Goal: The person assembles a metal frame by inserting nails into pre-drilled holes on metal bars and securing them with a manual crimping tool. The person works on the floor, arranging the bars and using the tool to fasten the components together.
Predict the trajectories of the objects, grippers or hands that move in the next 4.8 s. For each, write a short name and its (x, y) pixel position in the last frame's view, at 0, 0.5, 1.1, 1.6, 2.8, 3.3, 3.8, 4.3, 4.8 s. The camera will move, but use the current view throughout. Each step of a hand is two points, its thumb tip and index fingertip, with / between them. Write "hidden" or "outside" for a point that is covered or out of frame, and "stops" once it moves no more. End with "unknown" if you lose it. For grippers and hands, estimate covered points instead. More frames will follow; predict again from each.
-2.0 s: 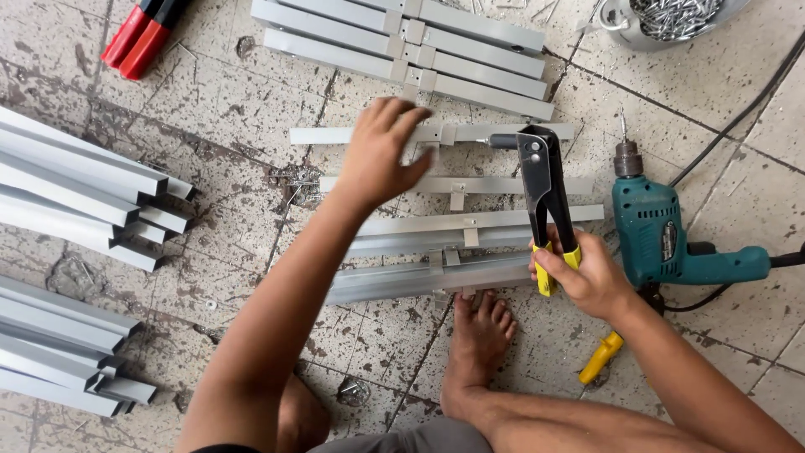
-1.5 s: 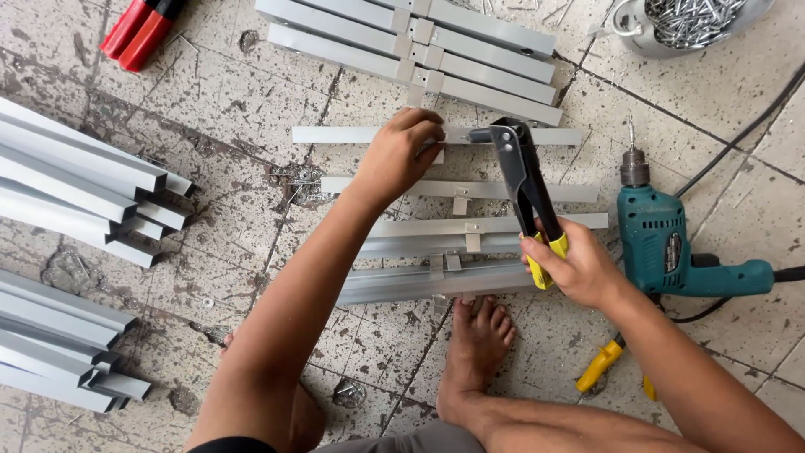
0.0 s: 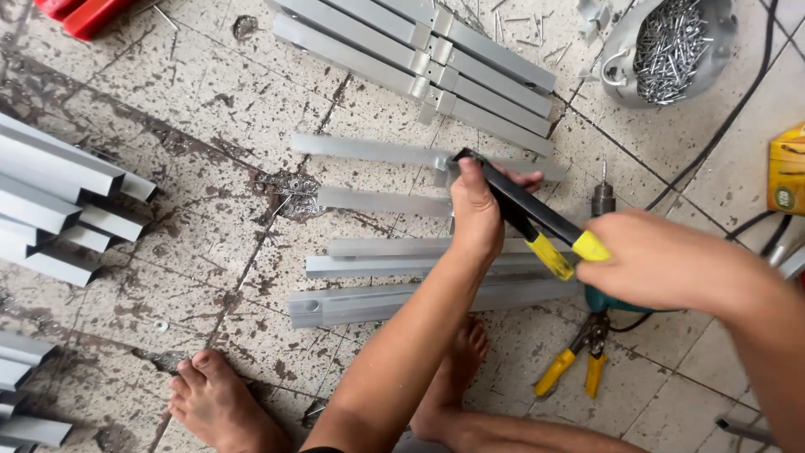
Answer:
yellow-handled rivet gun: (518, 208) (513, 210) (517, 219) (511, 213) (477, 273) (431, 383) (541, 348) (435, 296) (408, 232)
short aluminium bar with bracket: (434, 159) (432, 159) (431, 167) (434, 160) (452, 183) stops
silver blind rivet: hidden hidden hidden hidden hidden hidden (671, 300) (540, 270) (482, 177)
left hand: (468, 161)/(509, 176) (462, 166)/(505, 177) (456, 174)/(501, 184) (462, 173)/(514, 193) (499, 309)/(487, 258) (458, 430)/(400, 390) (514, 378)/(499, 339) (405, 306)/(414, 279) (401, 246)/(411, 230)
right hand: (577, 264)/(588, 268) (561, 273)/(549, 245) (569, 283)/(558, 248) (536, 283)/(555, 278) (639, 62)/(652, 40) (613, 128)/(606, 125) (622, 440)/(583, 447) (531, 246)/(528, 203) (442, 193)/(442, 109)

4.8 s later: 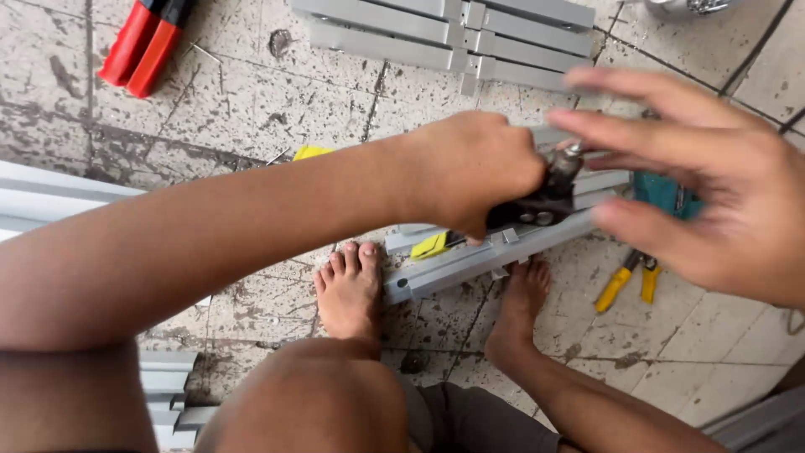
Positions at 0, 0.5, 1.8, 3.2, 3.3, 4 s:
yellow-handled rivet gun: (509, 211) (606, 182) (587, 161) (535, 111) (538, 112) (555, 125)
short aluminium bar with bracket: (459, 60) (459, 60) (464, 55) (461, 58) (459, 60) (469, 82)
short aluminium bar with bracket: (455, 35) (455, 35) (455, 35) (455, 35) (455, 35) (462, 60)
left hand: (506, 225)/(511, 208) (632, 209)/(605, 160) (492, 71)/(490, 77) (471, 68)/(473, 34) (468, 75)/(475, 42) (481, 87)/(486, 79)
right hand: (577, 192)/(575, 122) (546, 273)/(557, 249) (590, 220)/(572, 221) (562, 145)/(552, 181) (567, 145)/(552, 181) (584, 149)/(577, 190)

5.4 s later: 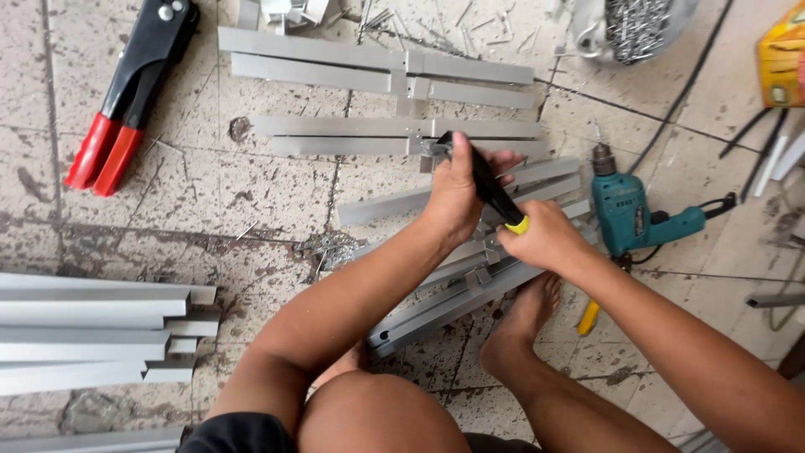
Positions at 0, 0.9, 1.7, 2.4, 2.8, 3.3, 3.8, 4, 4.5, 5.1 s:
yellow-handled rivet gun: (488, 186) (478, 198) (474, 201) (481, 208) (533, 164) (427, 273) (471, 311) (472, 308) (462, 310) (493, 272)
short aluminium bar with bracket: (415, 147) (414, 153) (412, 153) (410, 168) stops
silver blind rivet: hidden hidden hidden hidden hidden hidden hidden hidden (488, 285) (427, 213)
left hand: (459, 130)/(495, 159) (435, 145)/(482, 176) (433, 146)/(481, 177) (446, 151)/(487, 182) (545, 204)/(532, 122) (434, 296)/(431, 271) (470, 338)/(461, 310) (470, 324)/(453, 305) (448, 328)/(443, 297) (549, 286)/(515, 257)
right hand: (494, 239)/(512, 244) (478, 259)/(501, 262) (475, 278)/(496, 269) (482, 259)/(495, 263) (581, 280)/(565, 251) (615, 40)/(635, 26) (655, 44)/(643, 32) (605, 95)/(575, 88) (487, 289)/(468, 266) (519, 308)/(483, 222)

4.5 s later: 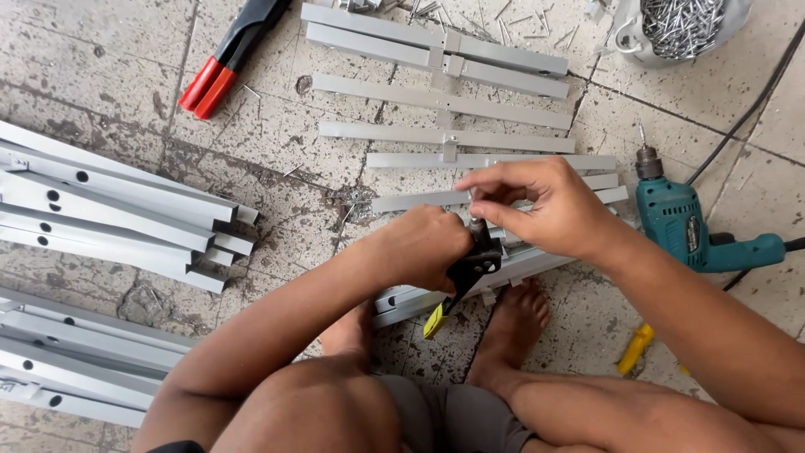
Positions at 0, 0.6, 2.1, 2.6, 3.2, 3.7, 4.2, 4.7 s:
yellow-handled rivet gun: (465, 271) (480, 185) (506, 148) (502, 140) (496, 132) (490, 121) (494, 129) (496, 142)
short aluminium bar with bracket: (443, 101) (443, 101) (442, 98) (435, 95) (425, 91) (425, 84) (423, 84) (431, 88)
silver blind rivet: (474, 201) (421, 115) hidden hidden hidden hidden hidden hidden
left hand: (450, 287)/(448, 253) (532, 202)/(503, 174) (450, 100)/(444, 107) (442, 99)/(434, 107) (435, 97)/(428, 110) (457, 61)/(503, 90) (452, 84)/(494, 110) (453, 82)/(495, 112)
right hand: (474, 207)/(456, 177) (512, 247)/(494, 178) (499, 176)/(508, 210) (507, 167)/(530, 194) (494, 175)/(528, 181) (494, 178)/(526, 187) (512, 181)/(532, 196) (493, 208)/(521, 209)

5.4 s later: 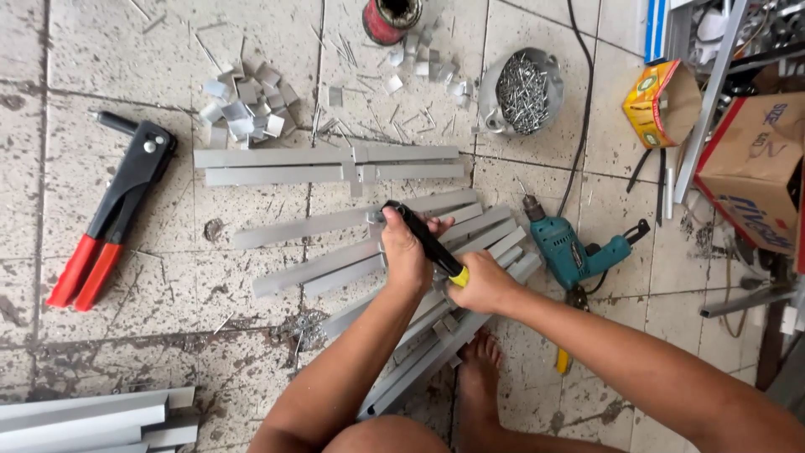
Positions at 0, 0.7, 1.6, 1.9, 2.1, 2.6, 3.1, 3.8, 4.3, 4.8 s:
yellow-handled rivet gun: (428, 243) (429, 247) (438, 246) (452, 215) (448, 237) (440, 351) (446, 377) (451, 361) (448, 272) (484, 222)
silver blind rivet: hidden hidden hidden hidden hidden hidden (460, 319) (439, 345) (363, 237) (425, 174)
left hand: (383, 205)/(425, 223) (381, 209)/(426, 223) (404, 207)/(437, 226) (479, 236)/(465, 214) (469, 259)/(457, 217) (457, 373)/(442, 344) (438, 403)/(417, 377) (440, 392)/(433, 342) (485, 301)/(440, 292) (379, 265)/(356, 231)
right hand: (449, 290)/(459, 288) (444, 297)/(463, 297) (441, 290)/(457, 294) (511, 276)/(500, 266) (515, 215)/(494, 209) (515, 112)/(515, 111) (432, 332)/(424, 333) (448, 347)/(425, 340) (444, 315)/(436, 312) (482, 259)/(472, 265)

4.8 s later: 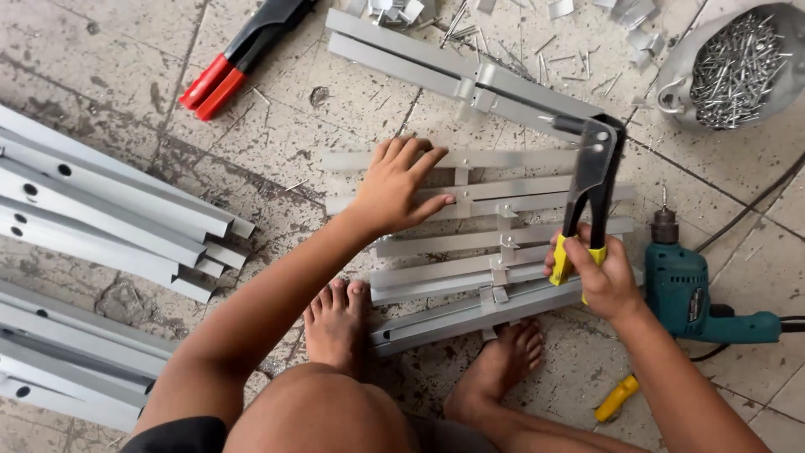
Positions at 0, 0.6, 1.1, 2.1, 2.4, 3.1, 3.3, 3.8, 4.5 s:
yellow-handled rivet gun: (589, 201) (569, 188) (548, 190) (525, 174) (528, 172) (535, 171) (530, 178) (532, 185) (517, 177)
short aluminium bar with bracket: (463, 89) (461, 109) (464, 127) (458, 129) (450, 121) (444, 120) (442, 118) stops
silver blind rivet: (546, 120) (518, 117) (492, 128) hidden hidden hidden hidden hidden hidden
left hand: (450, 197)/(442, 151) (478, 131)/(482, 116) (471, 143)/(467, 139) (465, 141)/(461, 140) (455, 136)/(460, 119) (494, 118)/(531, 144) (487, 127)/(531, 153) (488, 129)/(533, 160) (471, 127)/(519, 151)
right hand: (565, 239)/(551, 244) (554, 229)/(549, 247) (539, 232)/(543, 250) (554, 193)/(551, 245) (548, 195)/(552, 246) (573, 235)/(576, 236) (545, 239)/(570, 249) (573, 251)/(585, 225) (515, 237)/(549, 194)

